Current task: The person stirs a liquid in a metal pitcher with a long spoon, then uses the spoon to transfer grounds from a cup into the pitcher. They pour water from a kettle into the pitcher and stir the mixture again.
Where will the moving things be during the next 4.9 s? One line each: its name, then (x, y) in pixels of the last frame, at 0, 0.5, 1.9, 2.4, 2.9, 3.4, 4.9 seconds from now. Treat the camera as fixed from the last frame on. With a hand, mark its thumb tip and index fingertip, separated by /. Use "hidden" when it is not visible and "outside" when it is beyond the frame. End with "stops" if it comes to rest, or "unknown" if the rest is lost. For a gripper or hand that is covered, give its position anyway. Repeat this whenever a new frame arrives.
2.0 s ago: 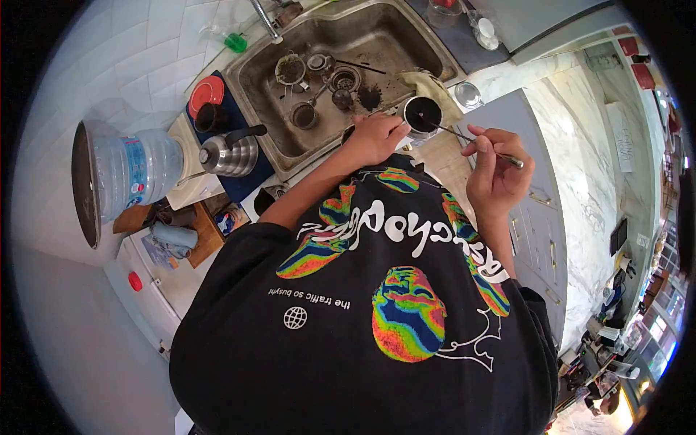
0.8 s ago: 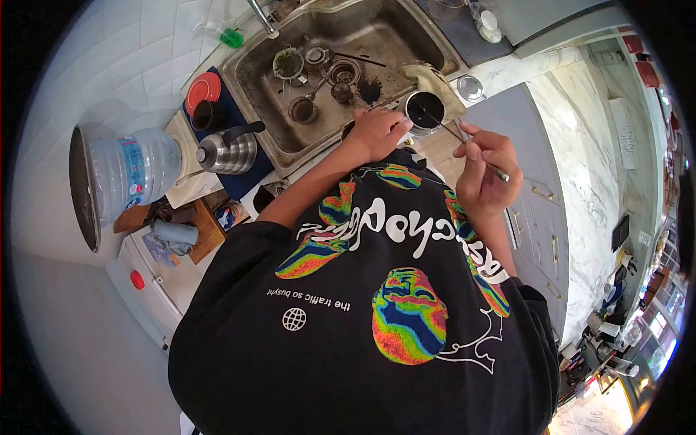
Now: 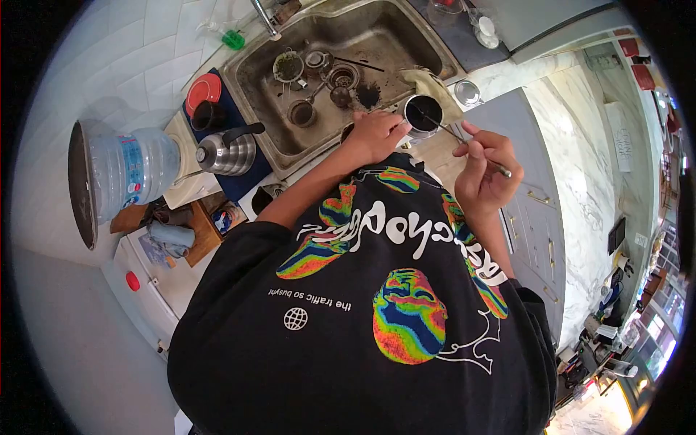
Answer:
long twisted metal bar spoon: (462, 140) (484, 136) (472, 139) (474, 138) (474, 141) (492, 133) (493, 136)
right hand: (471, 141)/(489, 146) (514, 146)/(529, 146) (489, 145)/(505, 146) (489, 142)/(506, 143) (491, 145)/(509, 146) (537, 135)/(543, 139) (543, 147)/(546, 149)

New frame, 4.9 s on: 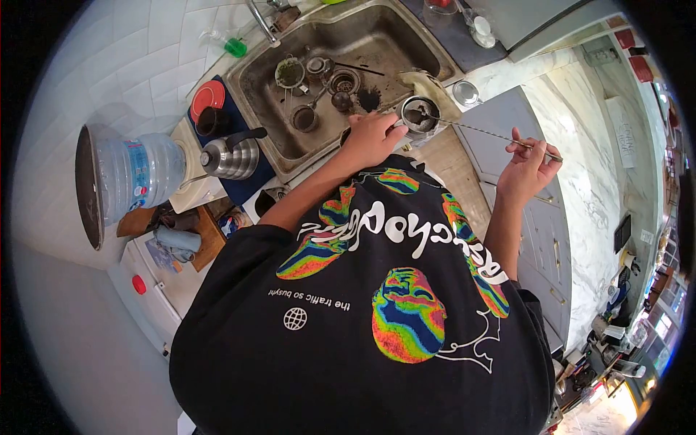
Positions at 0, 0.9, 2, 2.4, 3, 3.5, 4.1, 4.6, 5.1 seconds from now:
long twisted metal bar spoon: (489, 134) (491, 133) (501, 117) (509, 101) (518, 84) (514, 91) (537, 98) (535, 117) (490, 132)
round metal filter press disc: (419, 114) (419, 113) (437, 89) (449, 68) (473, 58) (469, 60) stops
right hand: (541, 142)/(543, 144) (548, 149)/(552, 150) (554, 139)/(557, 140) (549, 122)/(553, 123) (547, 99)/(551, 100) (543, 108)/(544, 110) (574, 126)/(577, 125) (582, 145)/(584, 135) (516, 147)/(518, 134)

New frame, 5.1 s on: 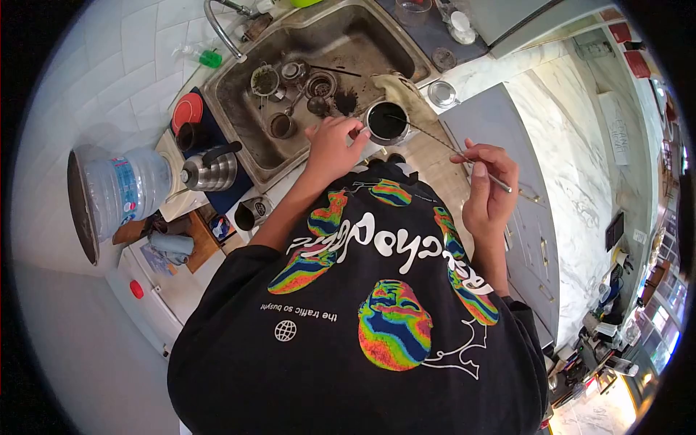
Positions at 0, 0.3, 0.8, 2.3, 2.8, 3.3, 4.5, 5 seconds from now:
long twisted metal bar spoon: (449, 148) (438, 144) (426, 152) (422, 154) (420, 156) (418, 161) (427, 158) (418, 166)
right hand: (479, 163)/(480, 150) (446, 148)/(439, 139) (426, 155)/(421, 145) (424, 159)/(417, 150) (421, 164)/(415, 155) (419, 164)/(413, 157) (428, 160)/(421, 152) (419, 168)/(411, 161)

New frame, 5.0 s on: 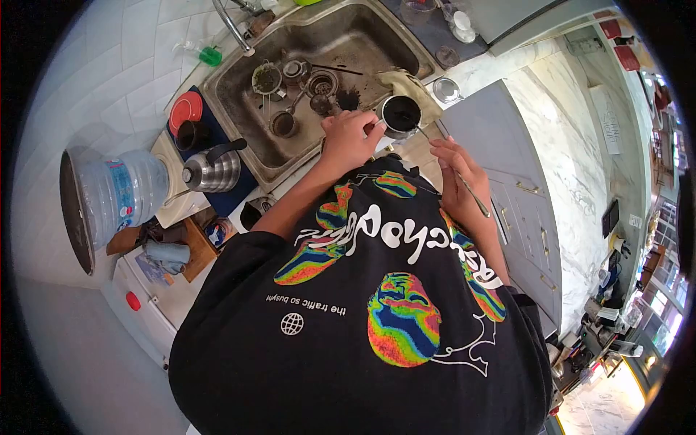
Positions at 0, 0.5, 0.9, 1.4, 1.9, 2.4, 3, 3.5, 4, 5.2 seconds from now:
long twisted metal bar spoon: (442, 156) (441, 156) (444, 150) (446, 149) (446, 149) (448, 144) (451, 143) (452, 139) (450, 139) (441, 156)
right hand: (442, 158)/(435, 151) (440, 160)/(437, 150) (442, 155)/(437, 146) (443, 152)/(438, 143) (445, 151)/(440, 142) (448, 149)/(442, 138) (449, 147)/(445, 137) (451, 141)/(447, 130) (449, 142)/(444, 132) (440, 156)/(435, 152)

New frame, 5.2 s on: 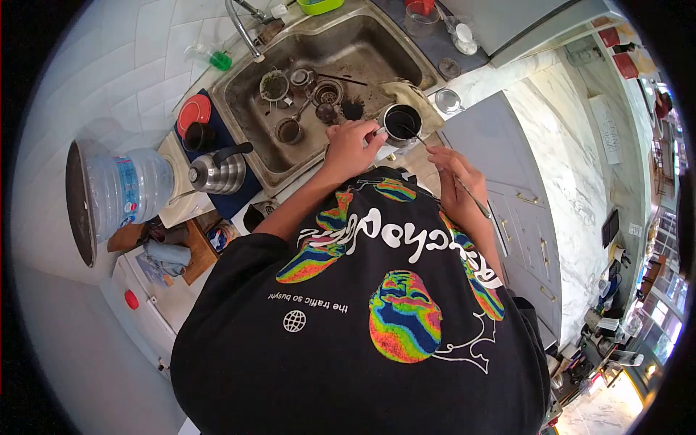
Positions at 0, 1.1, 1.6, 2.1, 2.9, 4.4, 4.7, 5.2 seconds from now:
long twisted metal bar spoon: (440, 162) (446, 163) (451, 159) (454, 150) (467, 134) (461, 122) (465, 118) (463, 108)
right hand: (439, 163)/(434, 159) (440, 165)/(436, 155) (446, 157)/(441, 149) (448, 149)/(443, 141) (456, 135)/(453, 127) (447, 124)/(443, 118) (451, 119)/(445, 111) (454, 110)/(448, 94)

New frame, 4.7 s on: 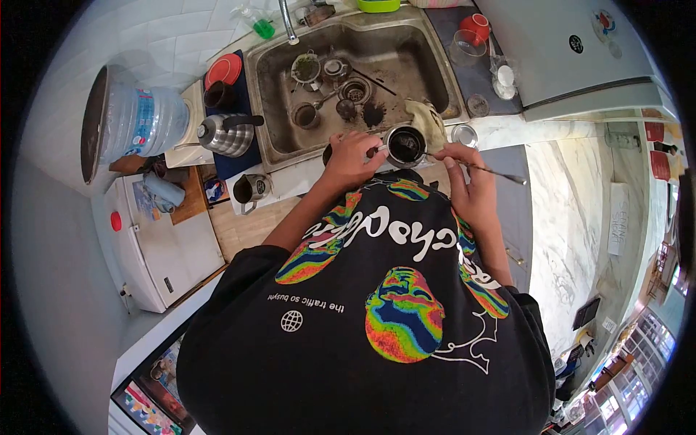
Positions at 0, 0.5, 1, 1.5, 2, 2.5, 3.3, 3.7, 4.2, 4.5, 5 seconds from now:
long twisted metal bar spoon: (462, 163) (466, 153) (463, 145) (462, 147) (456, 157) (460, 147) (476, 150) (498, 147) (492, 135) (478, 121) (468, 131)
metal coffee filter cup with handle: (406, 145) (406, 145) (404, 144) (405, 145) (404, 145) (404, 144) (407, 143) (408, 122) (411, 97) (411, 84) (412, 77)
left hand: (384, 155)/(376, 151) (384, 155)/(376, 151) (383, 154)/(375, 150) (383, 155)/(376, 150) (383, 155)/(375, 150) (382, 154)/(375, 149) (385, 148)/(378, 146) (381, 126)/(375, 126) (391, 108)/(383, 107) (392, 96)/(385, 95) (392, 89)/(386, 88)
right hand: (447, 160)/(445, 150) (455, 151)/(455, 134) (451, 144)/(451, 127) (448, 147)/(450, 131) (441, 155)/(438, 141) (445, 146)/(445, 129) (459, 147)/(462, 127) (485, 141)/(489, 120) (482, 132)/(487, 116) (467, 117)/(465, 106) (449, 115)/(445, 105)

